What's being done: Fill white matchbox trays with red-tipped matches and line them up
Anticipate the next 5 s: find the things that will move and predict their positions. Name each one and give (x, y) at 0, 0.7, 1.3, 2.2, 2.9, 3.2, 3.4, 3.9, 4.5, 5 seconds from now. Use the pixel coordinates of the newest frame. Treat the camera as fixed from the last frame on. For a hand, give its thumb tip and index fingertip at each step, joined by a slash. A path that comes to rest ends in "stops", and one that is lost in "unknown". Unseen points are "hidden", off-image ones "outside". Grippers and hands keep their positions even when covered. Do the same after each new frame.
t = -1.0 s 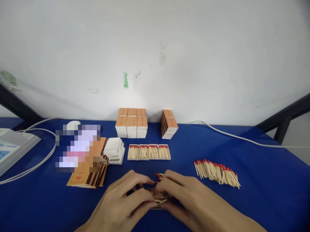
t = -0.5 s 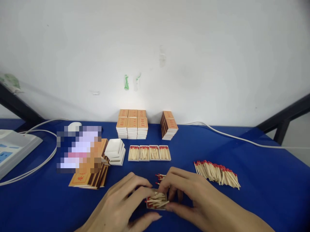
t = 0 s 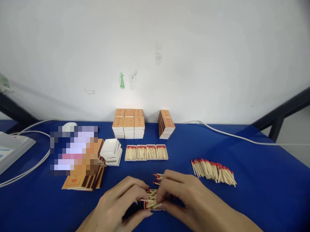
small bunch of red-tipped matches: (158, 177) (158, 177) (158, 177) (163, 177) (162, 177) (161, 180) (157, 188) (155, 197) (157, 204) (157, 206)
left hand: (147, 205)/(150, 202) (146, 195)/(147, 199) (152, 210)/(158, 192) (150, 207)/(152, 206) (148, 206)/(149, 193) (148, 204)/(148, 183) (148, 204)/(149, 180) (148, 205)/(150, 194) (151, 206)/(151, 203) (150, 209)/(150, 199)
right hand: (158, 202)/(159, 208) (166, 207)/(163, 210) (168, 214)/(167, 209) (165, 178)/(163, 175) (167, 175)/(166, 179) (166, 181)/(163, 184) (161, 187)/(159, 188) (161, 197)/(157, 198) (159, 196)/(159, 199) (158, 208)/(160, 207)

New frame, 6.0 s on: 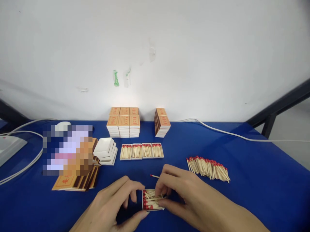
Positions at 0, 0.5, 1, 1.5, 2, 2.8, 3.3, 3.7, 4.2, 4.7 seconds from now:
white matchbox tray with matches: (153, 200) (154, 198) (152, 201) (151, 199) (151, 197) (152, 199) (151, 199) (150, 200) (149, 200) (148, 189)
single red-tipped match: (155, 176) (155, 176) (155, 176) (155, 176) (151, 188) hidden hidden hidden hidden hidden
left hand: (144, 205)/(146, 193) (150, 211)/(149, 194) (148, 206)/(148, 195) (140, 206)/(144, 198) (140, 202)/(145, 193) (139, 203)/(145, 197) (139, 203)/(145, 197) (140, 204)/(142, 200) (142, 206)/(143, 206) (134, 195)/(143, 183)
right hand: (162, 200)/(160, 202) (164, 218)/(162, 206) (159, 211)/(160, 206) (161, 177)/(161, 177) (157, 185)/(159, 192) (153, 198)/(150, 195) (151, 193)/(151, 195) (153, 191)/(152, 197) (150, 198)/(151, 197) (152, 215)/(142, 166)

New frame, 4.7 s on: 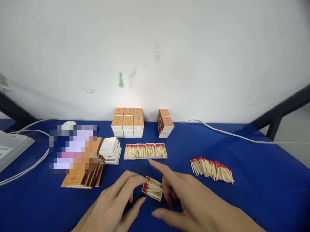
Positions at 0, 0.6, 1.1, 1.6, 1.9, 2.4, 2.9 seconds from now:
white matchbox tray with matches: (153, 189) (154, 194) (155, 188) (169, 166) (174, 150) (171, 150) (171, 151)
left hand: (139, 194)/(148, 182) (138, 201)/(147, 179) (135, 194)/(143, 173) (134, 193)/(142, 172) (134, 196)/(143, 175) (130, 192)/(141, 182) (106, 179)/(116, 169)
right hand: (157, 214)/(147, 166) (159, 209)/(155, 186) (160, 204)/(155, 180) (168, 176)/(166, 159) (173, 155)/(171, 144) (170, 154)/(167, 145) (170, 155)/(167, 144)

